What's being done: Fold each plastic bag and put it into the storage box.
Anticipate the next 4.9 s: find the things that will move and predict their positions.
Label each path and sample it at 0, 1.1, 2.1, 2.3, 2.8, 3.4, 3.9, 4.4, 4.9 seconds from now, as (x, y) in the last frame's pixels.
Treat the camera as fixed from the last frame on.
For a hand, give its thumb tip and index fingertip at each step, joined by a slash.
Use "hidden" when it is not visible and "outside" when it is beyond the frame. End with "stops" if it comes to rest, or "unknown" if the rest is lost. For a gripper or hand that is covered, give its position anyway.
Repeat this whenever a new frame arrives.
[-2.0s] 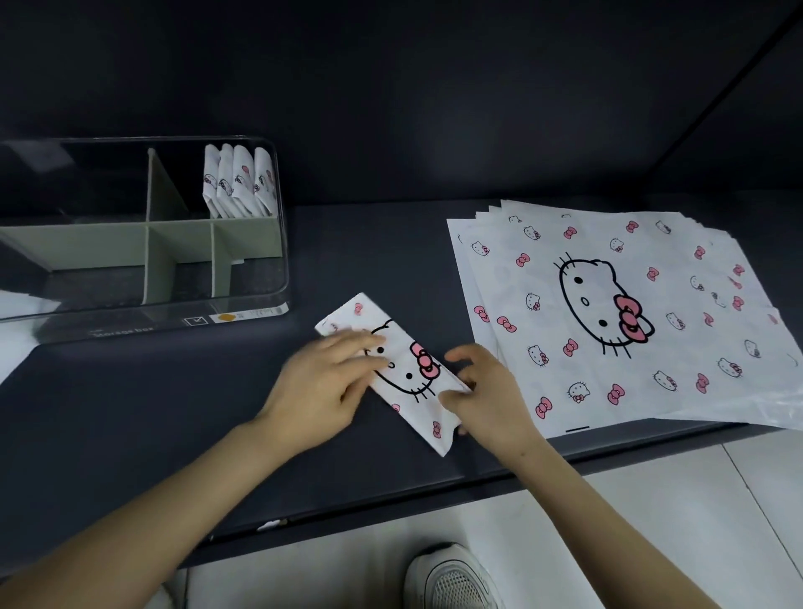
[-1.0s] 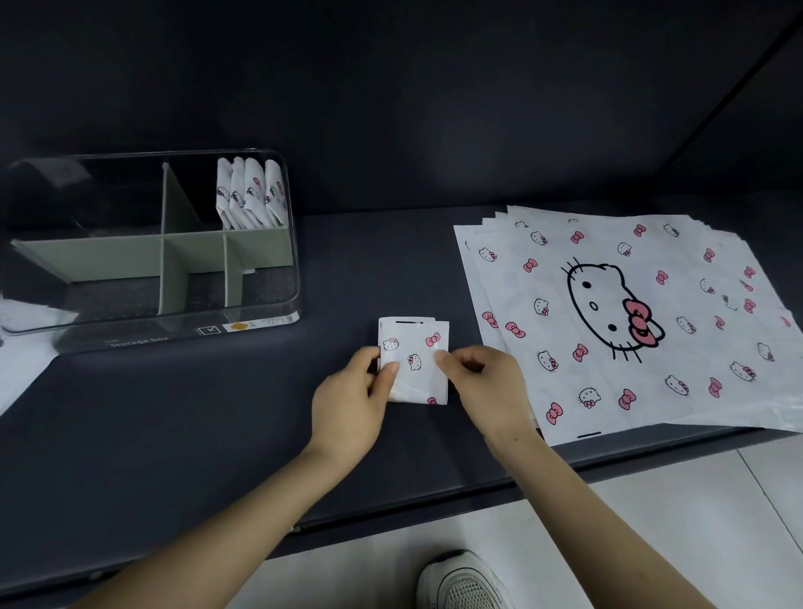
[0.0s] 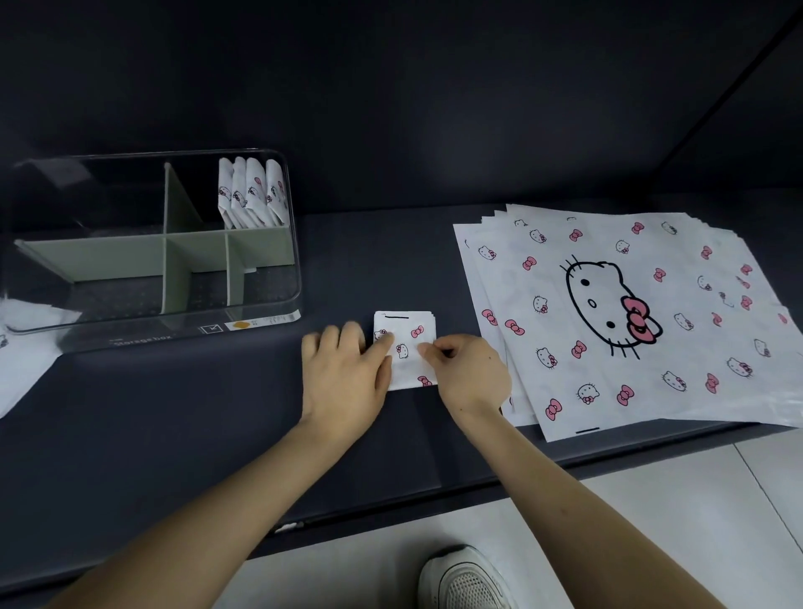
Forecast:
white Hello Kitty plastic bag: (405, 350) (404, 354) (370, 239) (318, 188) (271, 163) (259, 192) (275, 190) stops
white Hello Kitty plastic bag: (23, 352) (23, 352) (23, 352) (23, 352) (23, 352) (23, 352) (23, 352) outside (50, 307)
left hand: (380, 349)/(379, 335) (404, 374)/(388, 342) (266, 224)/(263, 226) (246, 226)/(253, 225) (244, 226)/(251, 201) (242, 224)/(243, 198) outside outside (153, 346)/(167, 294)
right hand: (427, 335)/(432, 350) (443, 375)/(455, 371) (391, 222)/(379, 213) (340, 171)/(328, 159) (275, 130)/(280, 118) (259, 186)/(276, 221) (321, 342)/(345, 332) (316, 359)/(345, 337) (346, 274)/(358, 247)

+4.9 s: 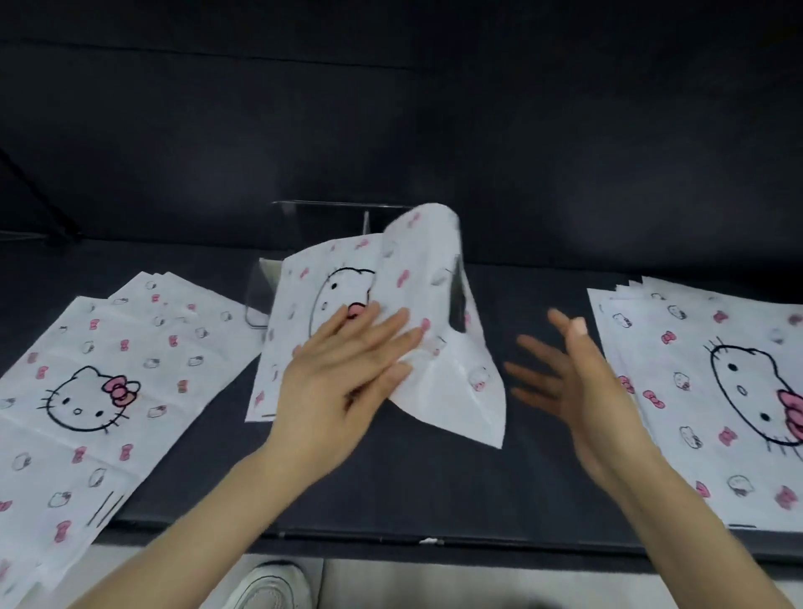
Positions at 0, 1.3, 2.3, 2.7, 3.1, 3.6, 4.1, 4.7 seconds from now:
white Hello Kitty plastic bag: (376, 320) (569, 422) (523, 419) (520, 419) (520, 420) (524, 424) (533, 434) (528, 431)
left hand: (406, 358)/(415, 320) (538, 396)/(555, 428) (511, 457)/(514, 421) (506, 463)/(509, 420) (510, 460)/(506, 419) (506, 462)/(496, 434) (470, 410)/(461, 423) (461, 403)/(459, 382)
right hand: (572, 329)/(543, 303) (654, 402)/(678, 415) (593, 406)/(595, 390) (592, 406)/(601, 379) (579, 464)/(585, 427) (606, 471)/(600, 475) (604, 438)/(606, 451) (595, 427)/(627, 452)

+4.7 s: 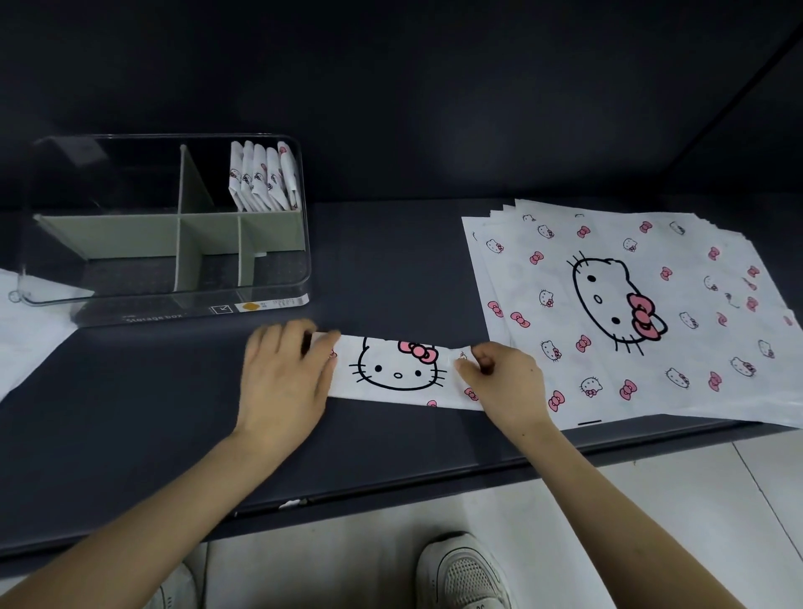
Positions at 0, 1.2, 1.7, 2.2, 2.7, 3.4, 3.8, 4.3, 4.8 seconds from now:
white Hello Kitty plastic bag: (399, 372) (408, 379) (395, 386) (392, 369) (389, 358) (377, 380) (381, 381) (371, 389) (370, 396)
left hand: (323, 354)/(323, 333) (391, 387)/(395, 340) (407, 413)/(422, 385) (408, 402)/(403, 412) (374, 374)/(390, 375) (351, 395)/(349, 371) (353, 396)/(352, 404) (361, 413)/(345, 434) (347, 388)/(326, 354)
right hand: (465, 356)/(489, 375) (456, 377)/(466, 352) (453, 393)/(463, 398) (453, 359)/(439, 369) (423, 356)/(420, 363) (402, 369)/(403, 375) (414, 377)/(411, 386) (402, 370)/(404, 381) (398, 377)/(400, 390)

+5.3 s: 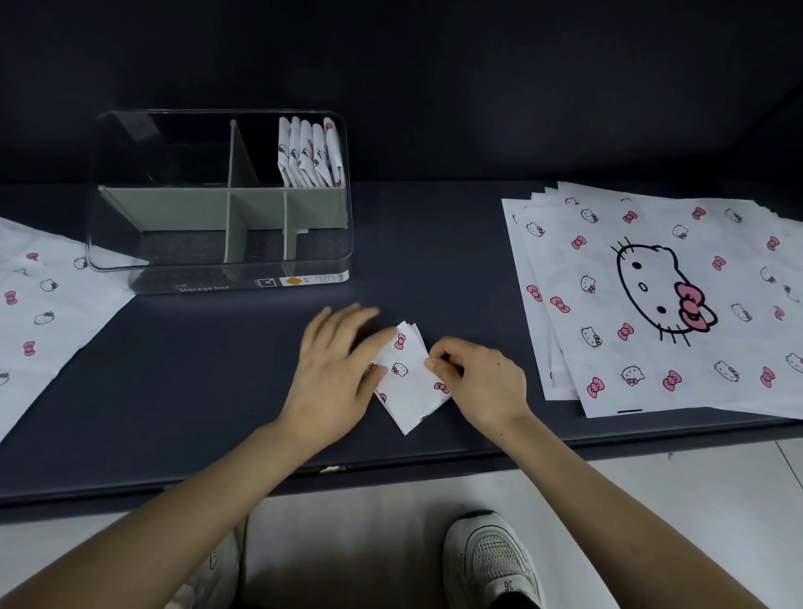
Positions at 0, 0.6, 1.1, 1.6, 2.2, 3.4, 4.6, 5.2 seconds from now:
white Hello Kitty plastic bag: (408, 377) (411, 378) (424, 386) (421, 371) (422, 216) (322, 147) (336, 147) (336, 147)
white Hello Kitty plastic bag: (45, 308) (45, 308) (45, 308) (45, 308) (45, 308) (45, 308) outside (279, 238)
left hand: (379, 360)/(390, 329) (390, 395)/(397, 363) (398, 380)/(408, 343) (402, 374)/(395, 348) (324, 187)/(331, 166) (297, 192)/(308, 168) outside/(1, 317) (342, 290)/(361, 249)
right hand: (430, 351)/(431, 362) (425, 388)/(432, 353) (449, 388)/(452, 358) (449, 367)/(452, 376) (451, 219)/(444, 212) (326, 158)/(344, 181) (360, 316)/(386, 304) (498, 222)/(506, 192)

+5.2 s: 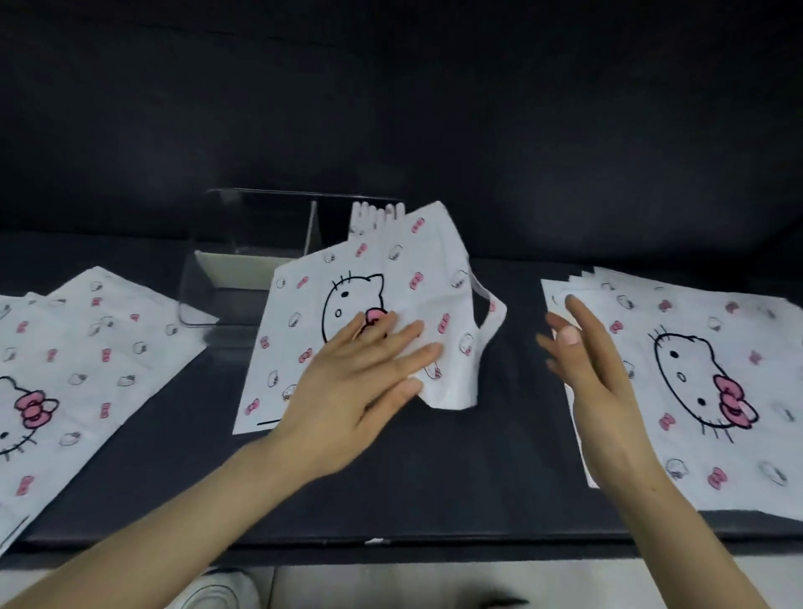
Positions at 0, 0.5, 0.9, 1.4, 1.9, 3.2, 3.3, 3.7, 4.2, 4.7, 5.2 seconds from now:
white Hello Kitty plastic bag: (364, 320) (542, 415) (532, 416) (479, 385) (467, 392) (481, 411) (480, 411) (483, 412) (484, 419) (484, 420) (476, 410)
left hand: (417, 372)/(432, 334) (530, 482)/(535, 469) (512, 466)/(506, 439) (483, 375)/(472, 358) (418, 404)/(420, 349) (477, 458)/(473, 416) (481, 462)/(475, 417) (482, 459)/(473, 416) (482, 465)/(475, 424) (435, 450)/(447, 434) (410, 384)/(403, 395)
right hand: (565, 326)/(563, 292) (644, 452)/(646, 426) (648, 439)/(647, 423) (510, 370)/(493, 332) (527, 391)/(545, 353) (555, 429)/(578, 414) (511, 447)/(539, 414) (598, 456)/(610, 420) (546, 454)/(544, 460) (536, 463)/(538, 440) (541, 390)/(543, 402)

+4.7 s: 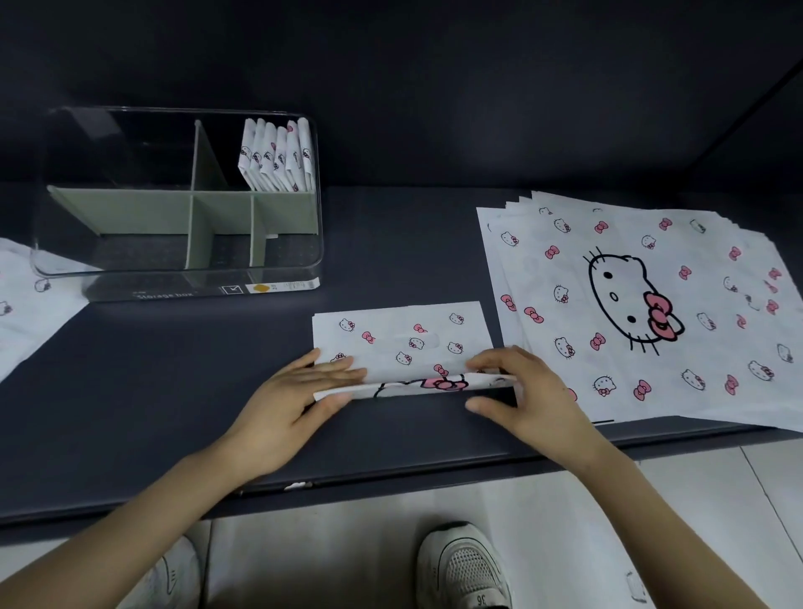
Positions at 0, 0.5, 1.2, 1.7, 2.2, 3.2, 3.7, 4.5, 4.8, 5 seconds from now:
white Hello Kitty plastic bag: (405, 354) (402, 346) (406, 345) (406, 346) (419, 350) (401, 352) (398, 332) (384, 349) (383, 353) (387, 356)
left hand: (351, 389)/(372, 373) (329, 325)/(326, 338) (393, 341)/(382, 324) (403, 360)/(388, 316) (404, 359)/(398, 307) (432, 430)/(440, 361) (387, 347)/(410, 353) (373, 375)/(359, 327) (371, 376)/(362, 329) (369, 365)/(349, 314)
right hand: (464, 392)/(467, 370) (473, 320)/(475, 333) (470, 318)/(481, 335) (434, 356)/(432, 321) (476, 363)/(482, 342) (455, 389)/(459, 370) (430, 350)/(429, 342) (413, 349)/(420, 357) (411, 348)/(417, 357) (416, 360)/(423, 371)

